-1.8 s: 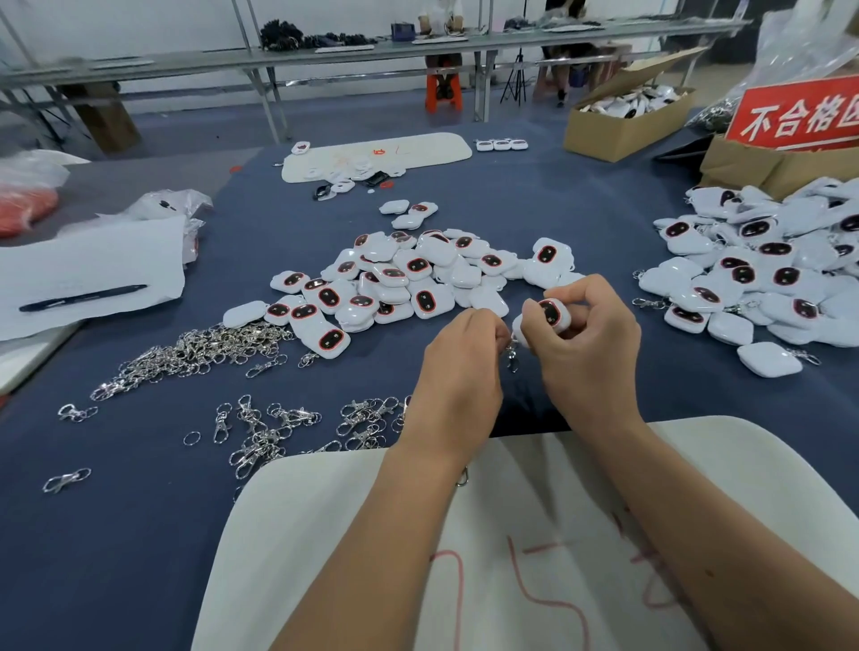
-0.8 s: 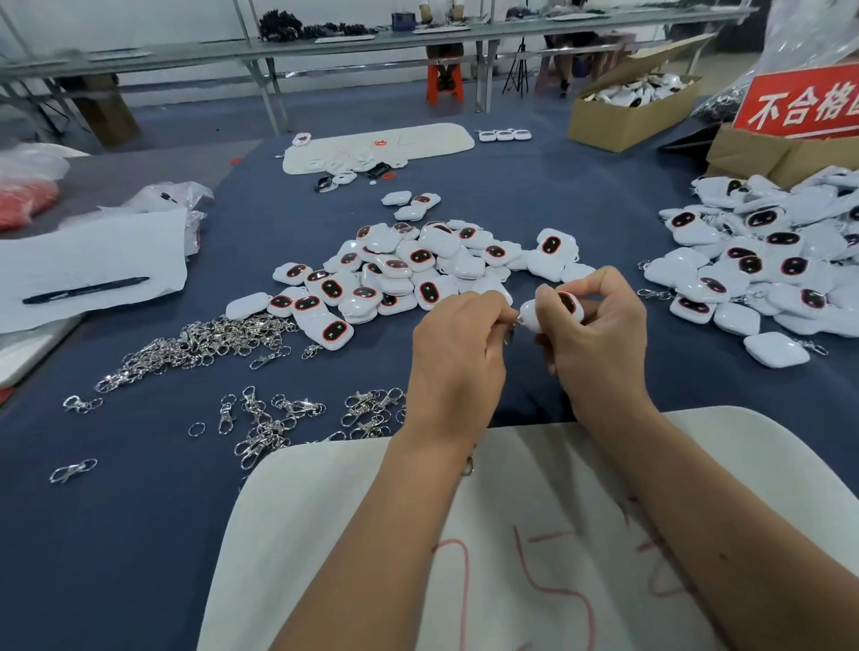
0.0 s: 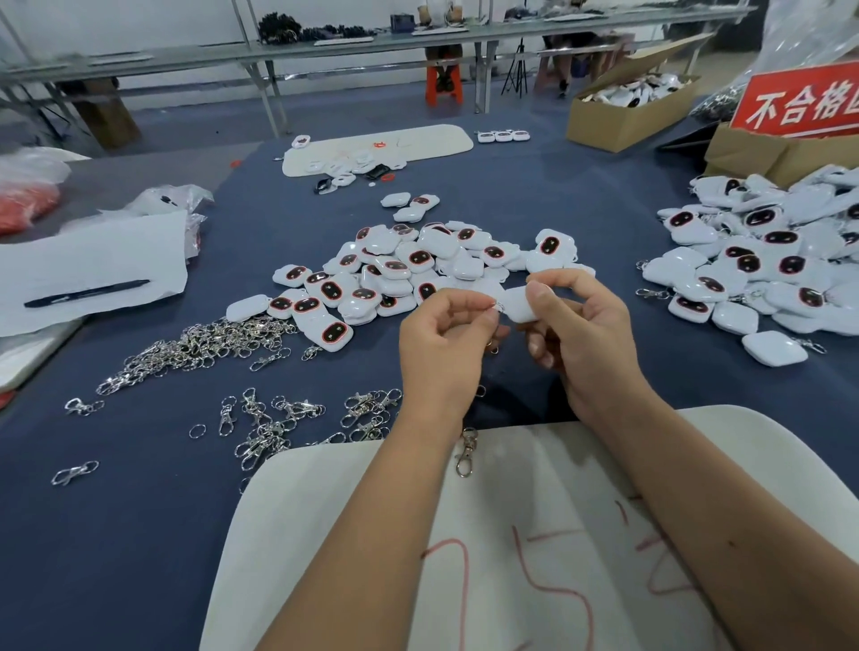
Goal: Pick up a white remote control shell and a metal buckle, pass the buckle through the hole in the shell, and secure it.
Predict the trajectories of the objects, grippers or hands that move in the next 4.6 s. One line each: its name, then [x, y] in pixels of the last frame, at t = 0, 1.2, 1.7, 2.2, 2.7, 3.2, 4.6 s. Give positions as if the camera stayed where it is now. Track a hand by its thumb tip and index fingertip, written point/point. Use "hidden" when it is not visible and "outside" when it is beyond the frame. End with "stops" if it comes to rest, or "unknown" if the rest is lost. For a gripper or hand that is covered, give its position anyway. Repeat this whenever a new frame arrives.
white remote control shell: [487, 287] [487, 287] [487, 287] [487, 287] [487, 287] [487, 287] [490, 328]
left hand: [489, 317]/[490, 309] [471, 331]/[494, 334] [484, 323]/[480, 307] [489, 316]/[483, 303] [481, 325]/[492, 323] [463, 310]/[459, 302] [464, 339]/[475, 318]
right hand: [531, 285]/[532, 287] [506, 297]/[532, 309] [527, 287]/[528, 293] [524, 288]/[524, 293] [521, 289]/[524, 295] [534, 286]/[534, 283] [495, 338]/[477, 299]

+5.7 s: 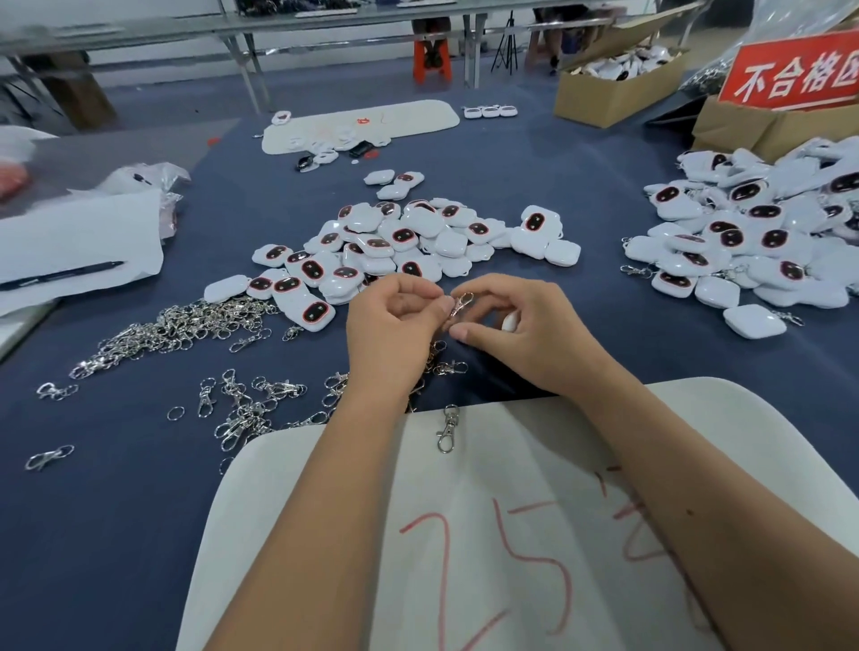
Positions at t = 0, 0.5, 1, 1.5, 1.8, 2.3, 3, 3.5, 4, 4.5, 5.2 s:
white remote control shell: [510, 321] [527, 313] [536, 308] [534, 309] [529, 309] [536, 306] [536, 306] [540, 304] [527, 313] [542, 299] [540, 300]
metal buckle with ring: [459, 306] [464, 310] [476, 298] [471, 305] [475, 313] [482, 307] [478, 308] [474, 306] [469, 298] [475, 294] [476, 298]
left hand: [445, 307]/[438, 294] [456, 311]/[447, 296] [464, 312]/[466, 306] [461, 313]/[457, 304] [466, 310]/[457, 300] [468, 305]/[476, 304] [456, 296]/[465, 304] [458, 289]/[466, 302] [455, 295]/[466, 307] [455, 291]/[465, 300] [456, 291]/[468, 300]
right hand: [457, 327]/[455, 307] [472, 314]/[474, 318] [487, 293]/[486, 297] [484, 300]/[485, 303] [478, 307]/[471, 307] [485, 294]/[479, 297] [482, 300]/[473, 296] [483, 299]/[480, 298] [487, 291]/[480, 300] stops

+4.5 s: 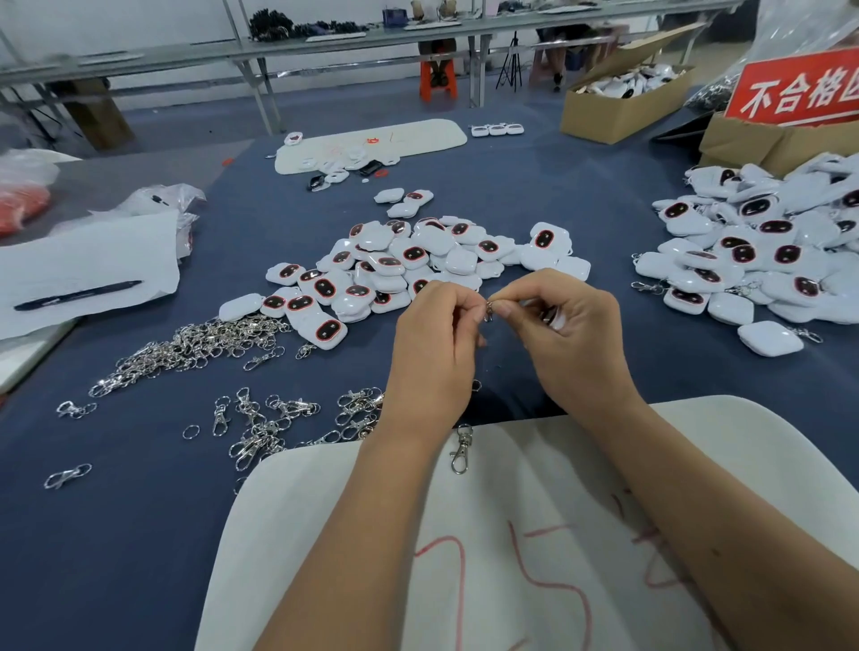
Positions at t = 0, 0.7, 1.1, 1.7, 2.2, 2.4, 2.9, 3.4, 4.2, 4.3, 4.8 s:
white remote control shell: [554, 318] [552, 319] [536, 327] [534, 326] [537, 306] [538, 307] [549, 302] [542, 308] [553, 307] [550, 307] [513, 297]
metal buckle with ring: [487, 314] [489, 317] [498, 303] [509, 347] [516, 353] [513, 347] [518, 355] [510, 341] [519, 319] [517, 321] [481, 316]
left hand: [467, 310]/[477, 318] [468, 310]/[480, 318] [480, 302]/[490, 310] [484, 336]/[502, 345] [494, 334]/[504, 351] [491, 333]/[501, 347] [491, 337]/[505, 347] [483, 337]/[499, 342] [501, 325]/[512, 319] [499, 322]/[508, 323] [476, 323]/[483, 336]
right hand: [499, 308]/[494, 310] [498, 310]/[495, 313] [503, 299]/[498, 301] [525, 275]/[533, 302] [510, 291]/[520, 291] [512, 293]/[519, 293] [530, 283]/[541, 284] [521, 289]/[532, 290] [533, 285]/[549, 296] [531, 285]/[547, 296] [490, 308]/[502, 282]

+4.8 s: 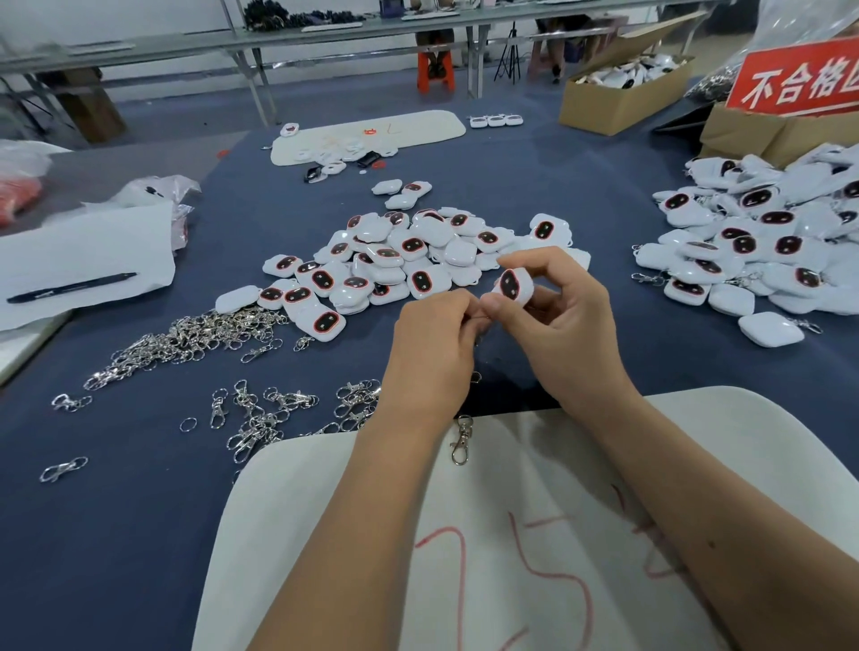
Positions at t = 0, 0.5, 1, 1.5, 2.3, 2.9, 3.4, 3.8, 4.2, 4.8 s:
metal buckle with ring: [481, 307] [489, 304] [482, 304] [488, 315] [482, 301] [481, 295] [480, 290] [480, 310] [486, 298] [487, 307]
left hand: [476, 314]/[483, 327] [482, 308]/[481, 294] [464, 311]/[476, 314] [469, 317]/[482, 321] [470, 294]/[474, 290] [464, 321]/[471, 329] [484, 295]/[474, 285] [469, 313]/[482, 307] [483, 305]/[482, 295] [474, 313]/[483, 319]
right hand: [490, 299]/[502, 272] [510, 274]/[518, 264] [499, 293]/[512, 271] [498, 290]/[514, 271] [510, 284]/[501, 262] [499, 300]/[509, 286] [515, 278]/[510, 269] [506, 293]/[512, 278] [515, 284]/[513, 272] [514, 286]/[515, 271]

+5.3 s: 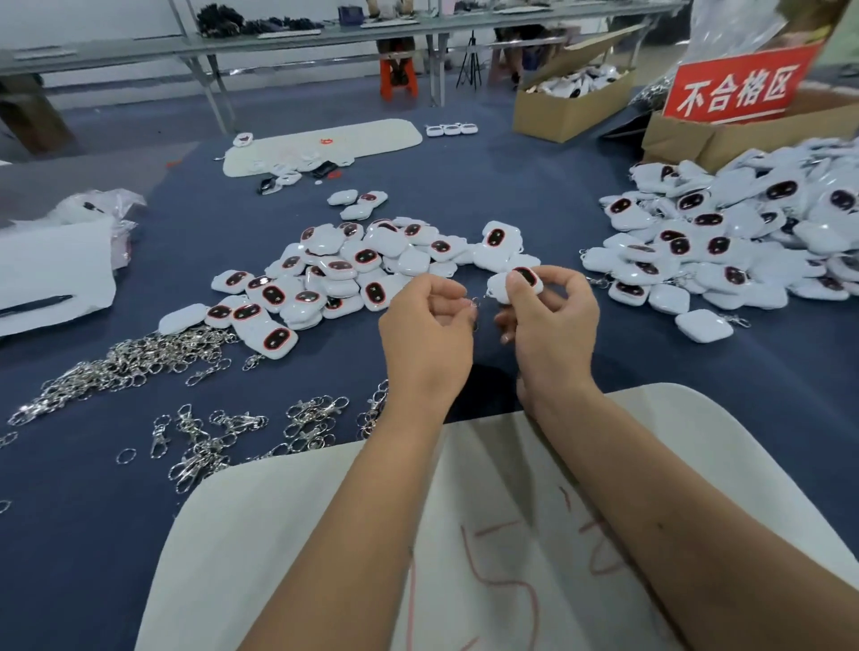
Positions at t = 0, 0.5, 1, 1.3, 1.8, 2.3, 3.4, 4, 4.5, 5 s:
white remote control shell: [491, 258] [492, 256] [459, 312] [445, 325] [494, 303] [482, 326] [489, 318] [485, 319] [493, 312] [492, 314]
metal buckle with ring: [419, 389] [419, 389] [419, 389] [419, 389] [394, 363] [414, 335] [433, 343] [432, 345] [437, 343] [440, 339]
left hand: [467, 305]/[464, 291] [504, 297]/[500, 261] [449, 310]/[452, 297] [423, 309]/[409, 298] [422, 373]/[424, 371] [440, 344]/[421, 331] [430, 316]/[417, 311] [432, 318]/[412, 316] [440, 318]/[445, 317] [434, 316]/[444, 319]
right hand: [516, 277]/[531, 277] [547, 295]/[554, 259] [465, 313]/[441, 290] [460, 324]/[427, 303] [491, 309]/[486, 320] [438, 327]/[438, 337] [446, 313]/[439, 318] [444, 316]/[440, 322] [456, 304]/[451, 318] [454, 308]/[450, 319]

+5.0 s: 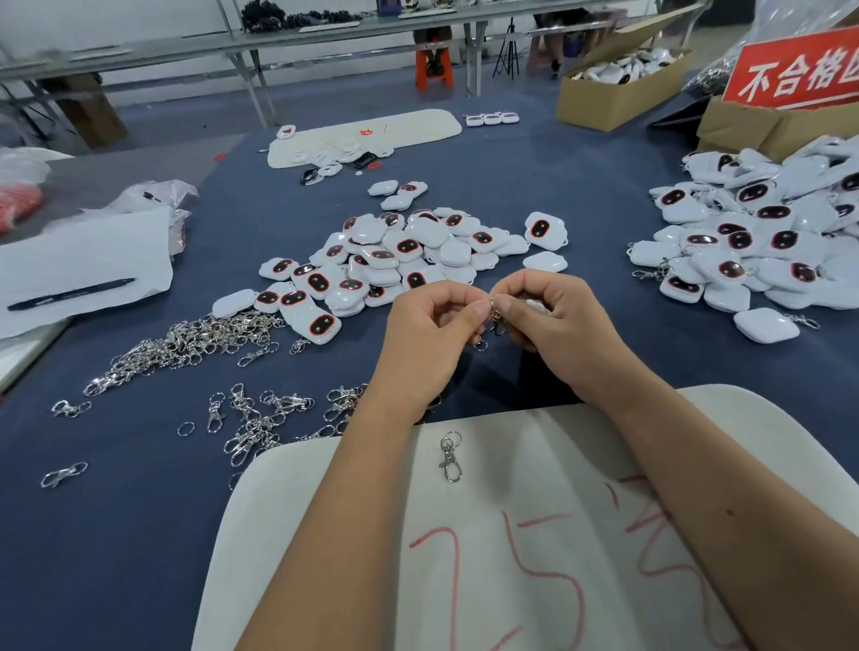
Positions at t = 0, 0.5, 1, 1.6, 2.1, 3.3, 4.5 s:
left hand: [477, 307]/[487, 309] [476, 304]/[490, 305] [485, 306]/[489, 309] [478, 310]/[486, 311] [470, 306]/[479, 311] [470, 308]/[475, 314] [465, 294]/[471, 300]
right hand: [497, 298]/[493, 310] [498, 296]/[493, 310] [504, 298]/[498, 301] [501, 302]/[491, 308] [497, 296]/[484, 308] [495, 301]/[480, 302] [500, 309]/[496, 271]

